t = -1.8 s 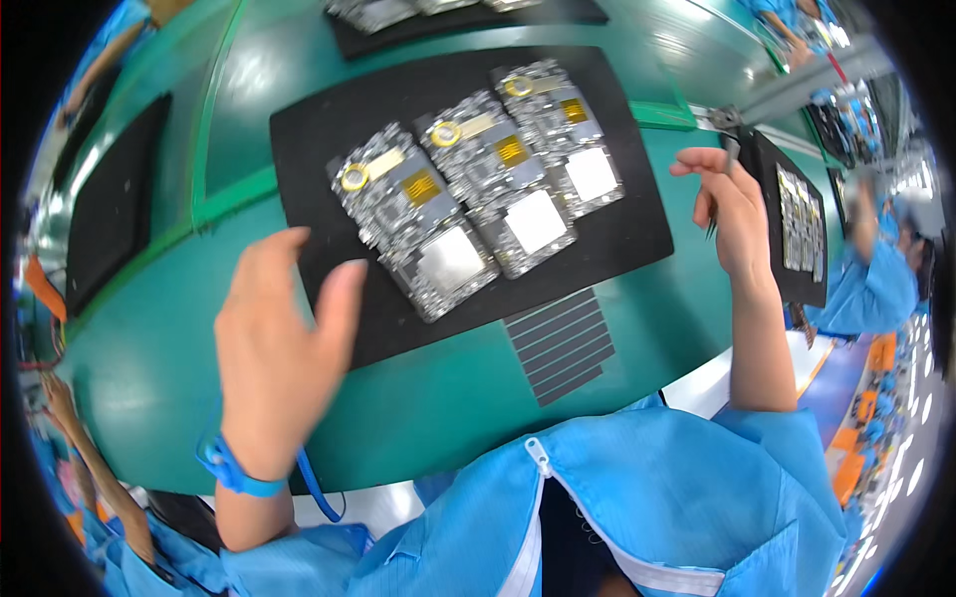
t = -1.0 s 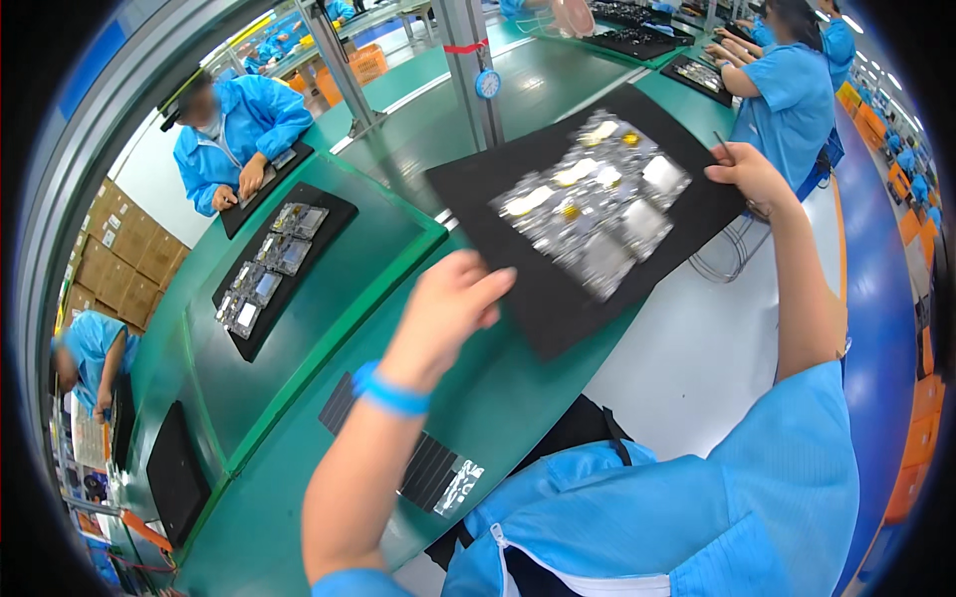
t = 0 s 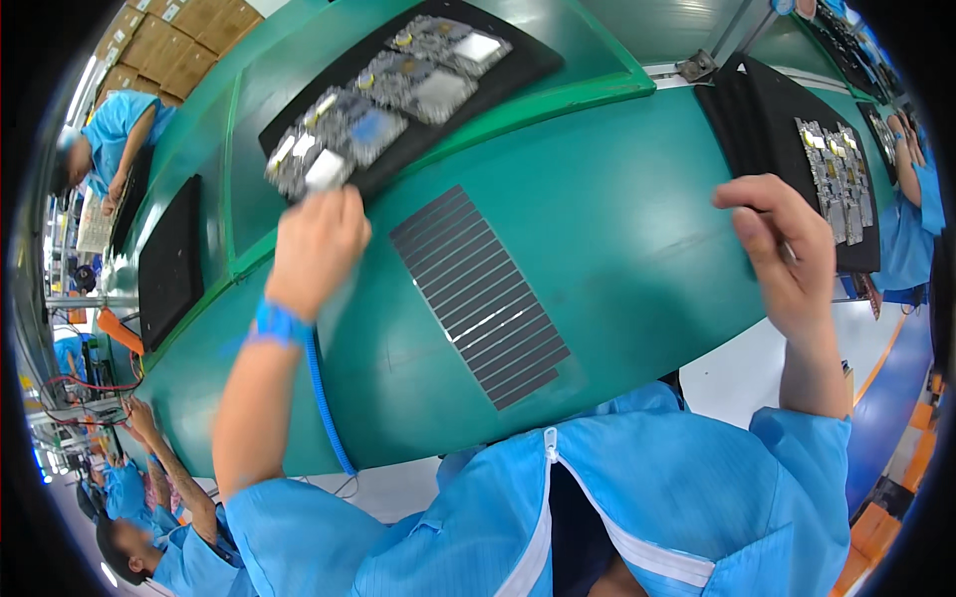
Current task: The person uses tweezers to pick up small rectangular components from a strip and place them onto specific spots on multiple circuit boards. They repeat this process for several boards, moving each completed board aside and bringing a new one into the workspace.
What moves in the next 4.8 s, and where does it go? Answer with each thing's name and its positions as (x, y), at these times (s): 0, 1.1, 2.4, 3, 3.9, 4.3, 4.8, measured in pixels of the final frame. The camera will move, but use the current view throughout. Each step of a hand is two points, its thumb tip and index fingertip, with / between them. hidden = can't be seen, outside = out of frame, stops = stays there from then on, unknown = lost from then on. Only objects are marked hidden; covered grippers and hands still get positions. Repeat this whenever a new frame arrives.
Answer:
black foam tray with four circuit boards: (396, 101) (411, 213) stops
metal tweezers: hidden (624, 335) (635, 333) (619, 341) (533, 115) stops
clear sheet of dark adhesive strips: (478, 298) (500, 333) stops
small dark adhesive pad: hidden hidden (550, 378) (549, 391) (488, 180) stops
left hand: (352, 213)/(347, 203) (523, 408)/(533, 386) (522, 417)/(535, 392) (524, 414)/(533, 389) (506, 251)/(508, 206) (504, 247)/(509, 205) (505, 239)/(504, 212)
right hand: (738, 212)/(726, 201) (609, 336)/(619, 326) (628, 330)/(638, 313) (617, 336)/(627, 314) (516, 96)/(523, 90) (519, 91)/(523, 85) (524, 99)/(534, 88)

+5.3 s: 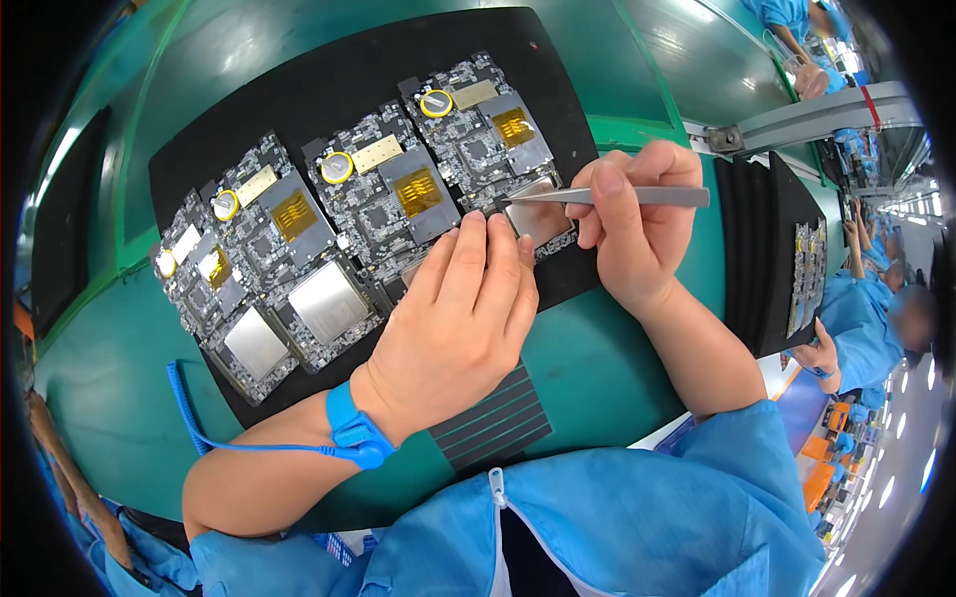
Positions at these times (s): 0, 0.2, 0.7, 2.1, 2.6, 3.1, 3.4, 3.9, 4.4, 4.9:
metal tweezers: (606, 196) (603, 207) (617, 191) (600, 429) (607, 438) (522, 202) (514, 218) (513, 215) (535, 257) (515, 289)
small dark adhesive pad: hidden hidden hidden (518, 447) (522, 459) (414, 248) (414, 264) stops
left hand: (498, 296)/(516, 245) (499, 299)/(514, 246) (492, 296)/(521, 241) (477, 473)/(502, 455) (479, 476)/(503, 458) (421, 340)/(429, 291) (419, 349)/(428, 299) (419, 347)/(431, 299) (418, 337)/(426, 301) (426, 348)/(429, 299)
right hand: (608, 170)/(630, 161) (591, 189)/(621, 184) (618, 169)/(643, 155) (593, 428)/(609, 406) (608, 430)/(624, 410) (524, 171)/(534, 155) (514, 190)/(526, 166) (509, 192)/(524, 165) (517, 239)/(534, 236) (480, 286)/(502, 284)

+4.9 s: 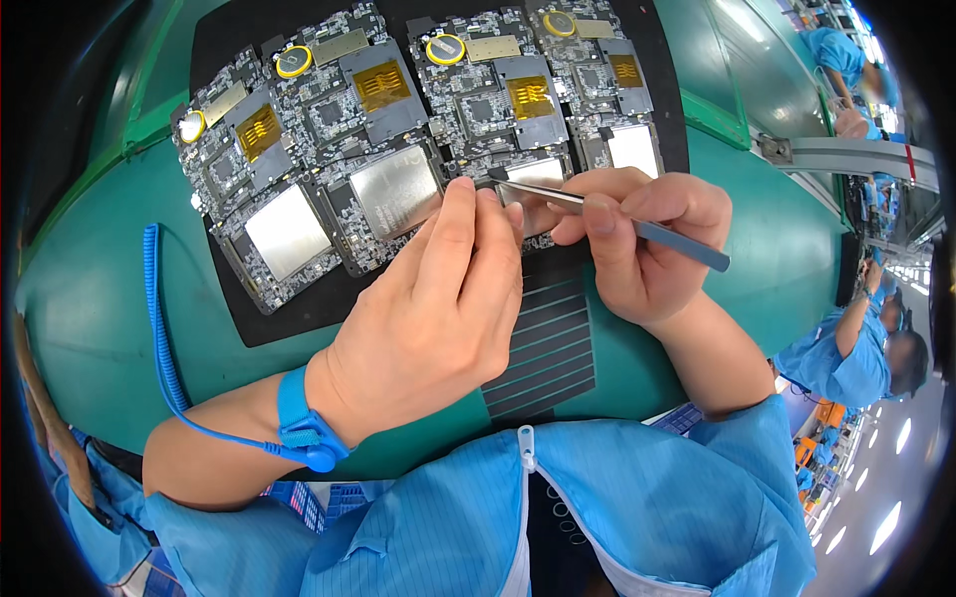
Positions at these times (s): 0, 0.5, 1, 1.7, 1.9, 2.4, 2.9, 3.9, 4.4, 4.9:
metal tweezers: (615, 219) (657, 347) (627, 408) (674, 373) (597, 207) (499, 109) (504, 108) (527, 183) (671, 389) (660, 402)
small dark adhesive pad: hidden hidden (538, 409) (577, 400) (462, 250) (380, 181) (389, 180) (405, 165) stops
left hand: (483, 273)/(505, 217) (477, 429)/(502, 401) (479, 439)/(516, 414) (479, 436)/(511, 410) (389, 330)/(392, 260) (407, 298)/(398, 236) (410, 295)/(404, 236) (423, 299)/(415, 227) (506, 430)/(534, 407) (506, 443)/(549, 418)
right hand: (581, 207)/(599, 212) (671, 333)/(690, 306) (619, 406)/(646, 386) (700, 351)/(711, 331) (626, 163)/(623, 135) (494, 68)/(511, 59) (500, 68)/(515, 63) (486, 176)/(508, 160) (683, 370)/(701, 350) (660, 396)/(681, 376)

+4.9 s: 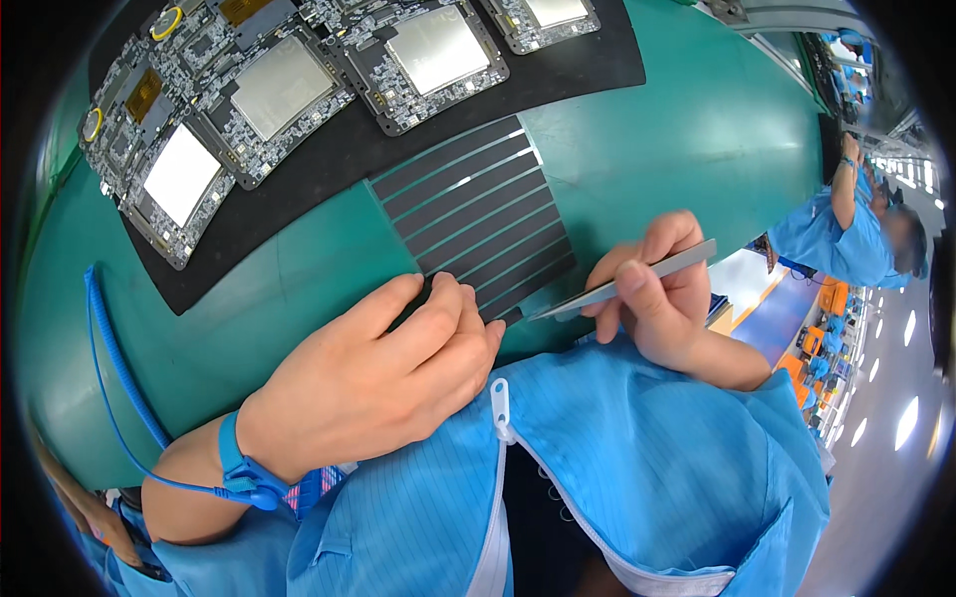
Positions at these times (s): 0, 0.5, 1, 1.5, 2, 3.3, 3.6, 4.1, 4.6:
black foam tray with four circuit boards: (329, 52) (329, 52) (329, 52) (329, 52) (329, 52) (329, 52) (329, 52) (329, 52) (457, 28)
metal tweezers: (627, 282) (663, 285) (289, 11) (254, 43) (258, 42) (336, 16) (296, 80) (743, 47) (680, 75)
small dark adhesive pad: (512, 316) (557, 335) (206, 158) (190, 174) (194, 163) (211, 172) (211, 172) hidden hidden
left hand: (444, 365)/(488, 325) (472, 368)/(504, 321) (363, 242)/(278, 188) (329, 243)/(258, 202) (285, 221)/(243, 193) (368, 233)/(294, 193) (375, 240)/(300, 191) (269, 230)/(186, 179) (136, 147)/(143, 170)
right hand: (624, 274)/(647, 245) (679, 266)/(696, 246) outside (222, 11)/outside (233, 23)/outside outside (269, 94)/(289, 39) outside (656, 55)/(644, 46)

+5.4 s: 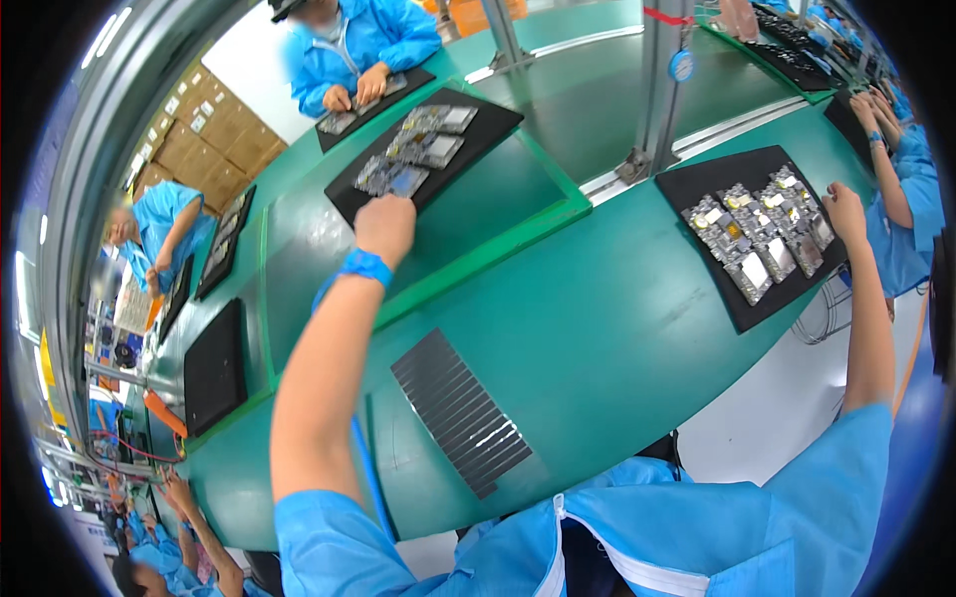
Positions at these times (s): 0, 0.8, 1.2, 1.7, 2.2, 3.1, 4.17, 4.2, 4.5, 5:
black foam tray with three circuit boards: (418, 149) (437, 365) (436, 392) (436, 392) (436, 392) (433, 357) (440, 369) stops
metal tweezers: hidden (597, 480) (561, 452) (554, 461) (554, 457) (529, 264) (500, 305) stops
clear sheet of dark adhesive strips: (460, 413) (515, 457) (500, 454) stops
small dark adhesive pad: hidden hidden (506, 486) (506, 486) (506, 487) (485, 306) (465, 351) stops
left hand: (405, 222)/(394, 220) (396, 486)/(397, 473) (508, 522)/(504, 500) (508, 520)/(502, 499) (506, 520)/(501, 501) (487, 396)/(504, 357) (499, 405)/(490, 377) (497, 404)/(490, 377) (497, 406)/(492, 376) (498, 413)/(491, 376)
right hand: (827, 196)/(832, 189) (564, 503)/(548, 474) (564, 462)/(561, 441) (536, 471)/(548, 460) (535, 467)/(545, 458) (522, 242)/(530, 254) (488, 296)/(500, 296) (488, 296)/(500, 296) (486, 295)/(500, 297) (481, 290)/(497, 296)

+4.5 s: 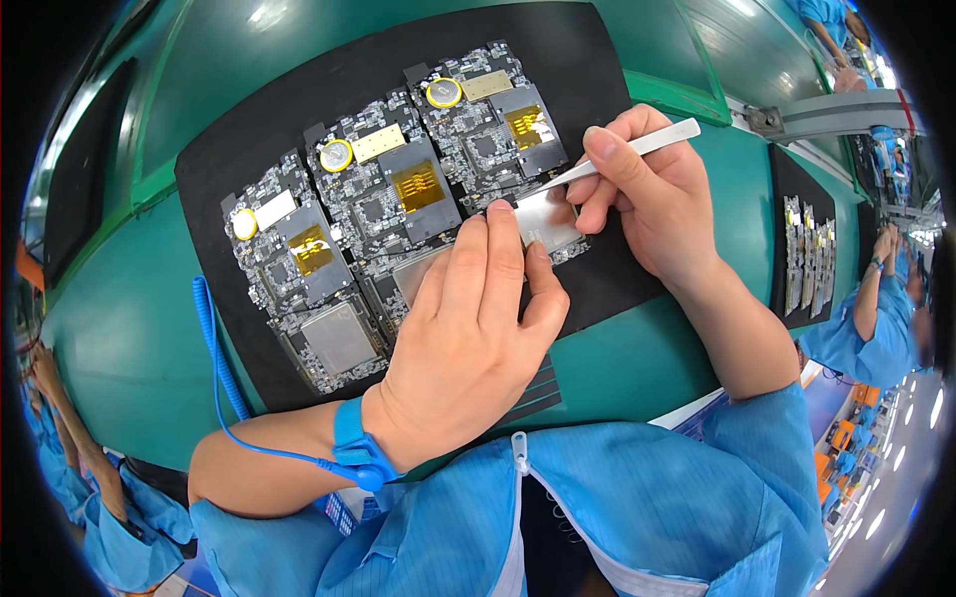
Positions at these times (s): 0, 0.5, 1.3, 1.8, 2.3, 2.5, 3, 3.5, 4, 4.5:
metal tweezers: (609, 160) (607, 154) (623, 168) (617, 216) (634, 216) (684, 227) (573, 432) (570, 430) (598, 397) (514, 213)
small dark adhesive pad: hidden hidden hidden hidden hidden hidden (474, 437) (474, 437) (490, 423) (402, 269)
left hand: (512, 302)/(530, 258) (508, 311)/(532, 258) (513, 307)/(531, 257) (512, 323)/(522, 253) (516, 317)/(529, 256) (505, 312)/(530, 256) (452, 472)/(453, 453) (449, 479)/(457, 450) (441, 502)/(452, 463) (445, 369)/(425, 321)
right hand: (601, 136)/(600, 147) (599, 124)/(596, 142) (611, 145)/(614, 152) (578, 216)/(598, 202) (614, 209)/(629, 195) (696, 214)/(691, 207) (552, 432)/(572, 418) (551, 433)/(576, 415) (615, 379)/(637, 353) (508, 172)/(529, 166)

